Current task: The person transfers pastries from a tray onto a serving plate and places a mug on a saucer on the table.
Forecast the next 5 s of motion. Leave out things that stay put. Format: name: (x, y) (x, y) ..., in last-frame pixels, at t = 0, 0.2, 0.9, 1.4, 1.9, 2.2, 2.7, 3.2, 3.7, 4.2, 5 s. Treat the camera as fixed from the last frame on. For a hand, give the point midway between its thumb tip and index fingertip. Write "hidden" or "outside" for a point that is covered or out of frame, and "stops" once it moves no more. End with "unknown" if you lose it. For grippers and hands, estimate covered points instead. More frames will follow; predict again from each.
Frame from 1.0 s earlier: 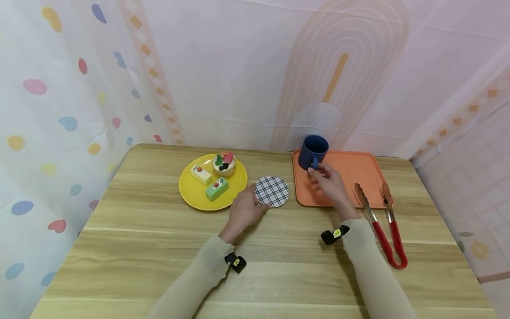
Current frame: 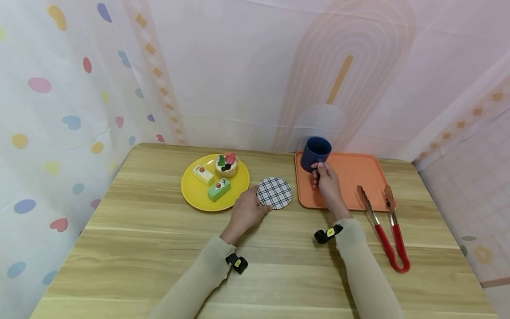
dark blue mug: (316, 154) (315, 155) (316, 155) (314, 157) (309, 162) (306, 165) (298, 169) (288, 172) (281, 177) (277, 181) (277, 182)
right hand: (304, 165) (304, 166) (307, 167) (306, 171) (302, 178) (300, 182) (293, 185) (285, 189) (279, 194) (275, 198) (273, 198)

